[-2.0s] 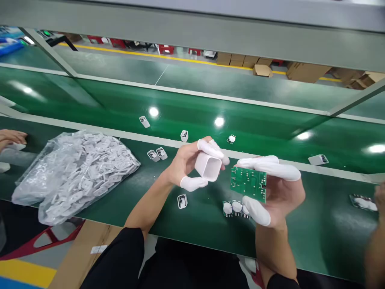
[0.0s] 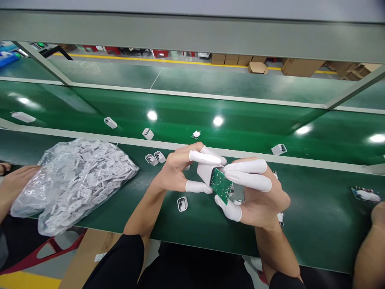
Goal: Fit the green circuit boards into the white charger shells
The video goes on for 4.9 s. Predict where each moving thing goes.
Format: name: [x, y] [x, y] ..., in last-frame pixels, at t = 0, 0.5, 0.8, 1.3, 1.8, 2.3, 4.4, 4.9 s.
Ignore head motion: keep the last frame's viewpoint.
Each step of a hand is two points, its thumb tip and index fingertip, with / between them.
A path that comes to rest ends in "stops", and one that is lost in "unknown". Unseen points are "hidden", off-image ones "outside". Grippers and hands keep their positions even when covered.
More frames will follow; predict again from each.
white charger shell: [206, 173] [208, 171] [207, 168] [213, 160] [221, 155] [217, 154] [154, 133] [154, 133]
green circuit board: [222, 185] [217, 174] [214, 169] hidden hidden hidden hidden hidden
green circuit board: [196, 134] [196, 134] [196, 134] [196, 134] [196, 134] [196, 134] [156, 106] [232, 175]
left hand: [213, 204]/[223, 162] [213, 196]/[221, 158] [213, 190]/[218, 156] [217, 158]/[218, 151] [220, 172]/[214, 149] [219, 173]/[211, 149] [34, 119]/[65, 132] [199, 139]/[199, 134]
right hand: [220, 194]/[232, 176] [214, 191]/[231, 165] [214, 185]/[217, 170] [218, 154]/[219, 150] [226, 145]/[221, 148] [226, 157]/[223, 146] [159, 109]/[160, 106] [233, 173]/[231, 164]

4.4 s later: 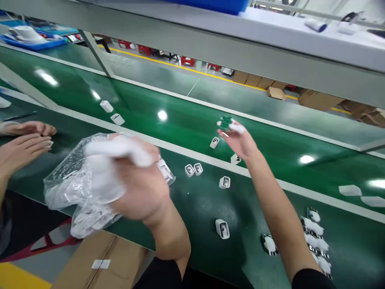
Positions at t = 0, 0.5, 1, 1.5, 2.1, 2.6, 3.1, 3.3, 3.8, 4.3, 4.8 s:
white charger shell: [223, 230] [223, 230] [223, 230] [233, 236] [318, 213] [310, 208] [299, 201] [304, 200] [305, 192] [280, 190] [276, 189]
green circuit board: hidden hidden hidden hidden [331, 212] hidden hidden hidden hidden hidden [300, 196]
green circuit board: [226, 123] [298, 213] [254, 220] stops
left hand: [172, 132]/[173, 144] [260, 164]/[257, 158] [235, 247]/[228, 217] [235, 241]/[233, 228] [301, 205]/[340, 201] [304, 204]/[332, 191] [292, 200]/[311, 190] [298, 194]/[307, 192] [292, 191]/[303, 183] [272, 190]/[285, 189] [277, 194]/[290, 185]
right hand: [225, 125]/[221, 122] [294, 209]/[285, 196] [252, 222]/[248, 212] [248, 248]/[244, 236] [328, 220]/[335, 218] [316, 199]/[293, 192] [305, 194]/[285, 191] [318, 199]/[289, 188] [309, 201]/[318, 196] [295, 200]/[295, 206] [311, 201]/[317, 207]

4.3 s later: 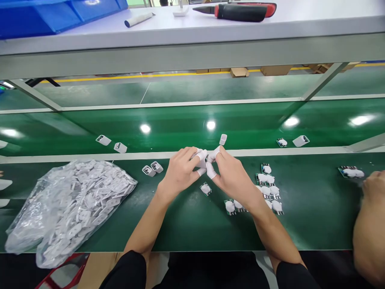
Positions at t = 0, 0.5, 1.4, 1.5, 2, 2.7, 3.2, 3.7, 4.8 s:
white charger shell: [202, 159] [197, 160] hidden hidden hidden [195, 167] [195, 171] [196, 172] [199, 170]
green circuit board: hidden [210, 158] [250, 142] [260, 139] [255, 146] [217, 176] [209, 177] [205, 177] [203, 171]
white charger shell: [223, 140] [223, 140] [199, 139] [199, 141] [208, 171] stops
left hand: [200, 162]/[205, 157] [203, 163]/[207, 152] [197, 146]/[199, 137] [199, 148]/[201, 142] [206, 172]/[207, 163] [205, 161]/[207, 159] [209, 166]/[209, 165] [209, 165]/[207, 168] [216, 172]/[204, 170]
right hand: [211, 163]/[212, 168] [220, 159]/[221, 162] [247, 149]/[257, 130] [253, 149]/[267, 128] [249, 155]/[263, 135] [213, 191]/[225, 165] [209, 192]/[216, 165] [205, 191]/[210, 166] [200, 186]/[203, 176]

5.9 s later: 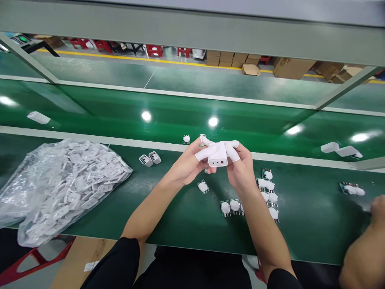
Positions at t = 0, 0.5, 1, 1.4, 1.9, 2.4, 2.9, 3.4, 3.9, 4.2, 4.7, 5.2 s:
white charger shell: [218, 155] [215, 148] [174, 131] hidden [119, 130] [99, 127] stops
white charger shell: [208, 169] [208, 169] [208, 169] [208, 169] [208, 169] [208, 169] [208, 169] [208, 169] [208, 169] [209, 164] [189, 155] [203, 153]
green circuit board: [186, 139] [186, 139] [186, 139] [186, 139] [186, 139] [130, 139] [112, 142] [205, 169] [253, 146] [270, 141] [240, 147] [228, 155]
left hand: [219, 145]/[214, 149] [208, 142]/[209, 145] [186, 131]/[192, 130] [157, 114]/[154, 114] [145, 127]/[139, 124] [150, 138]/[143, 134] [148, 143]/[140, 130] [201, 184]/[198, 162] [215, 162]/[211, 148] [208, 170]/[208, 166] [211, 164]/[194, 153] [203, 162]/[209, 148]
right hand: [225, 144]/[223, 150] [236, 139]/[231, 141] [227, 149]/[224, 150] [228, 152]/[225, 155] [223, 157]/[220, 159] [223, 156]/[223, 163] [215, 163]/[212, 159] [204, 178]/[201, 160] [248, 159]/[255, 135] [289, 143]/[267, 130] [253, 138]/[234, 144] [224, 165]/[227, 146]

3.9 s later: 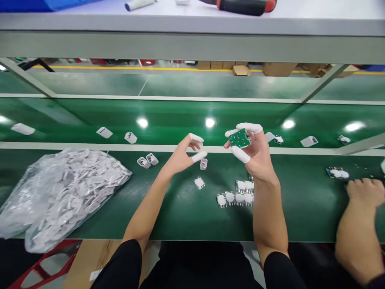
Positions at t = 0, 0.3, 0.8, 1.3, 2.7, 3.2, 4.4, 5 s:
white charger shell: [204, 164] [204, 160] [185, 149] [198, 146] [188, 150] [180, 145] [145, 128] [85, 132]
green circuit board: [239, 139] [256, 133] [229, 140] [217, 147] [211, 171] hidden hidden hidden
white charger shell: [256, 135] [256, 135] [256, 135] [256, 135] [256, 135] [256, 135] [256, 135] [170, 133]
left hand: [206, 156]/[203, 144] [204, 166]/[203, 162] [201, 157]/[186, 149] [194, 156]/[199, 144] [203, 171]/[208, 147] [199, 161]/[195, 142] [161, 135]/[157, 129] [180, 135]/[178, 131]
right hand: [230, 149]/[236, 128] [262, 131]/[247, 123] [234, 130]/[220, 137] [210, 156]/[213, 139] [203, 179]/[208, 153] [201, 173]/[201, 148] [220, 157]/[214, 142] [228, 157]/[221, 145]

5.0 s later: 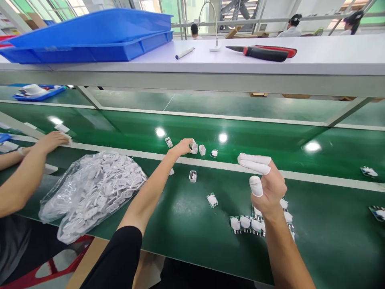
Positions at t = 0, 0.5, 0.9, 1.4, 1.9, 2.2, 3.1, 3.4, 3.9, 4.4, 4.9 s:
green circuit board: [214, 153] [214, 153] [198, 151] [184, 161] [208, 157] [208, 143] [212, 152] [212, 151] [234, 163] [230, 159] [216, 164]
white charger shell: [194, 148] [194, 147] [174, 156] [196, 159] [208, 160] [219, 160] [215, 162] [213, 157] [210, 166] stops
white charger shell: [202, 150] [198, 148] [181, 157] [186, 198] [177, 193] [177, 193] [177, 193] hidden hidden hidden hidden
left hand: [197, 148]/[195, 145] [197, 154]/[198, 146] [184, 161]/[184, 158] [179, 201]/[184, 198] [206, 171]/[210, 158] [220, 168]/[219, 154] [223, 169]/[209, 155] [220, 160]/[209, 152] [225, 174]/[207, 159] [225, 171]/[214, 160] [223, 169]/[215, 154]
right hand: [247, 177]/[241, 164] [216, 153]/[215, 149] [195, 152]/[198, 148] [200, 150]/[197, 145] [232, 160]/[237, 139] [232, 150]/[233, 138] [227, 159]/[222, 148] [217, 170]/[223, 150] [230, 176]/[244, 157] [230, 169]/[244, 153] [212, 180]/[227, 161]

